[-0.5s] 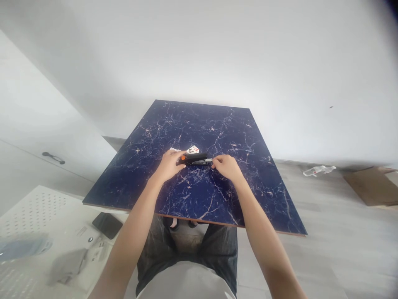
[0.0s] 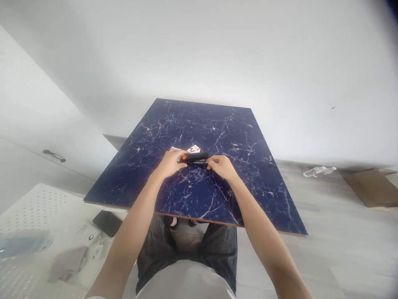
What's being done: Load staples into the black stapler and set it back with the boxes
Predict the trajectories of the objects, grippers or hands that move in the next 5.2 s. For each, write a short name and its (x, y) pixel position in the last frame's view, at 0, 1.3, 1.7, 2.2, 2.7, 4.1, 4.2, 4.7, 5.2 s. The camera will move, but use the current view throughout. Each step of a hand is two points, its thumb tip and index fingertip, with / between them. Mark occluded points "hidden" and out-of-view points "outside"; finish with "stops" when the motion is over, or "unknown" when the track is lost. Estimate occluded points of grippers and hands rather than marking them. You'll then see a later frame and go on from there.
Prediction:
black stapler with orange end: (195, 158) (204, 161) (205, 161) (205, 162) (205, 162) (207, 160) (209, 160) (244, 152) (264, 153)
red and white staple box: (176, 149) (189, 154) (197, 167) (195, 167) (197, 167) (198, 168) (201, 167) (235, 157) (252, 157)
red and white staple box: (194, 149) (194, 149) (194, 149) (194, 149) (198, 148) (198, 158) (201, 158) (236, 150) (252, 150)
left hand: (186, 165)/(189, 154) (189, 162)/(190, 151) (193, 175)/(200, 164) (195, 176)/(198, 165) (196, 147)/(199, 142) (197, 177)/(204, 156) (200, 176)/(207, 156) (234, 165)/(240, 150) (249, 164)/(254, 153)
right hand: (210, 163)/(206, 166) (203, 160)/(203, 156) (203, 161)/(203, 158) (203, 161)/(203, 158) (204, 160)/(203, 157) (206, 160)/(207, 154) (209, 159)/(211, 155) (273, 152)/(266, 153) (286, 154)/(274, 152)

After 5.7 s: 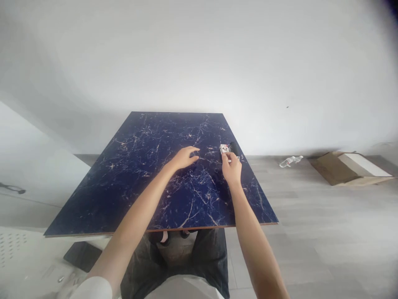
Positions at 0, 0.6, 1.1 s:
left hand: (198, 157)/(201, 150) (177, 174)/(180, 163) (179, 175)/(185, 168)
right hand: (225, 154)/(221, 154) (173, 185)/(173, 161) (172, 185)/(170, 163)

